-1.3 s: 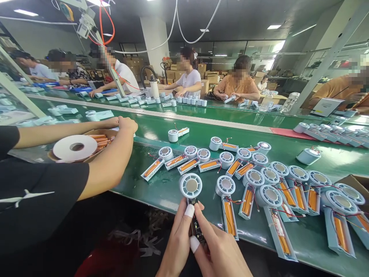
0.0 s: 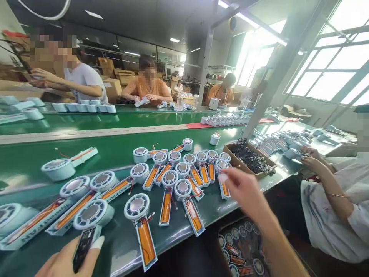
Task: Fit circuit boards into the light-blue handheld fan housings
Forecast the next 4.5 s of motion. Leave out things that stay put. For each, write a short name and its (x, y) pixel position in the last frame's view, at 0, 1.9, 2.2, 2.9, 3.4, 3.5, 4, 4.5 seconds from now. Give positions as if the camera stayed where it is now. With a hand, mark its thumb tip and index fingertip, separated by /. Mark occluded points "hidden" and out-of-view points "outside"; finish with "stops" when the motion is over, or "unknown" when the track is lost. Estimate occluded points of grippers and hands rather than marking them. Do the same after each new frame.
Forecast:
light-blue fan housing: (142, 227) (142, 227) (142, 227) (136, 253) (141, 250) (140, 250) (134, 256) (142, 251)
black circuit board: hidden (179, 234) (109, 257) (126, 257) (122, 269) (129, 265) outside hidden
right hand: (225, 182)/(222, 187) (166, 244)/(160, 230) (169, 226)/(159, 225) (138, 232)/(132, 232) (147, 233)/(138, 233) (148, 233)/(140, 232) (135, 250)/(121, 260) (142, 251)/(128, 253)

